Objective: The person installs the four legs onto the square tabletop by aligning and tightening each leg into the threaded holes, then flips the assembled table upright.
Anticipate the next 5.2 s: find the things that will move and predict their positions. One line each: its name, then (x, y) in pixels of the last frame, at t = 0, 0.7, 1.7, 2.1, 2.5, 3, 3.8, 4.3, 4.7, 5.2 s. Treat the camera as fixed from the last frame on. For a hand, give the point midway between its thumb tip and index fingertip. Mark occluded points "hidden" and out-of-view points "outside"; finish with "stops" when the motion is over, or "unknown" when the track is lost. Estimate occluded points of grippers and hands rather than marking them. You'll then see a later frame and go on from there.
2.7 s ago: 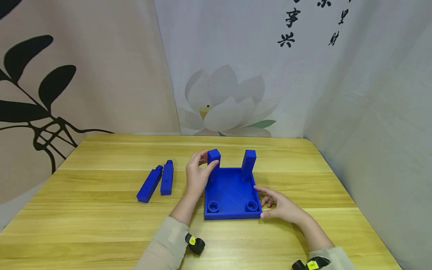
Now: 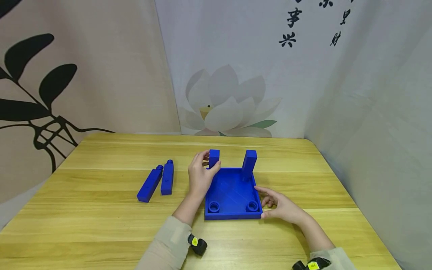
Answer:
left hand: (211, 156) (212, 156) (201, 170) (202, 183) (204, 196) (205, 201) (205, 199) (205, 197) stops
right hand: (253, 200) (253, 201) (253, 201) (253, 201) (253, 201) (253, 201) (253, 200) (254, 196) (255, 189) (255, 181)

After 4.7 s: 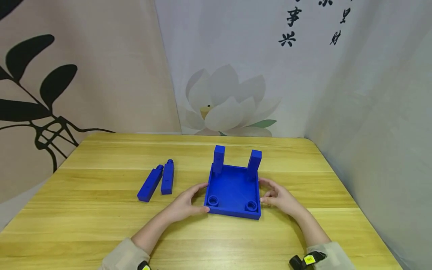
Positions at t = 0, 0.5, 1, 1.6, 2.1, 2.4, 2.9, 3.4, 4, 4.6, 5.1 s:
blue table leg: (218, 160) (220, 160) (222, 157) (231, 153) (236, 153) (238, 154) (244, 159) (246, 161) (249, 163) stops
left hand: (205, 195) (205, 194) (205, 190) (202, 183) (201, 179) (199, 178) (200, 178) (203, 180) (205, 185) (205, 185) (203, 189)
right hand: (255, 188) (255, 181) (255, 181) (260, 182) (262, 186) (261, 191) (260, 201) (257, 198) (256, 204) stops

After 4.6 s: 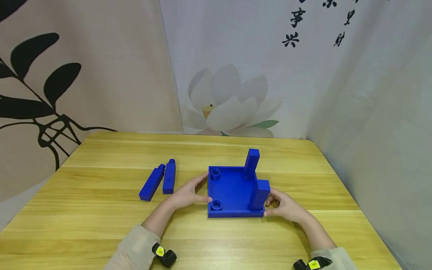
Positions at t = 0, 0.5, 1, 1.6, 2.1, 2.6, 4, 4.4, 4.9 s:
blue table leg: (152, 183) (152, 183) (152, 183) (152, 183) (152, 183) (152, 182) (149, 181) (146, 178) (145, 172)
left hand: (207, 185) (205, 189) (188, 190) (162, 180) (148, 178) (149, 183) (145, 184) (140, 181) (139, 176)

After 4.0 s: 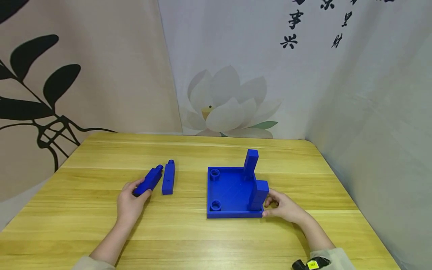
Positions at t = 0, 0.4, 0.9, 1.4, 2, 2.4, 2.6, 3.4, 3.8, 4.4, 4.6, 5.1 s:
blue table leg: (149, 181) (145, 179) (144, 173) (154, 170) (172, 170) (180, 168) (188, 165) (206, 156) (212, 156) (214, 160) stops
left hand: (144, 184) (139, 181) (138, 176) (146, 173) (162, 167) (174, 163) (180, 161) (202, 147) (208, 145) (212, 149) stops

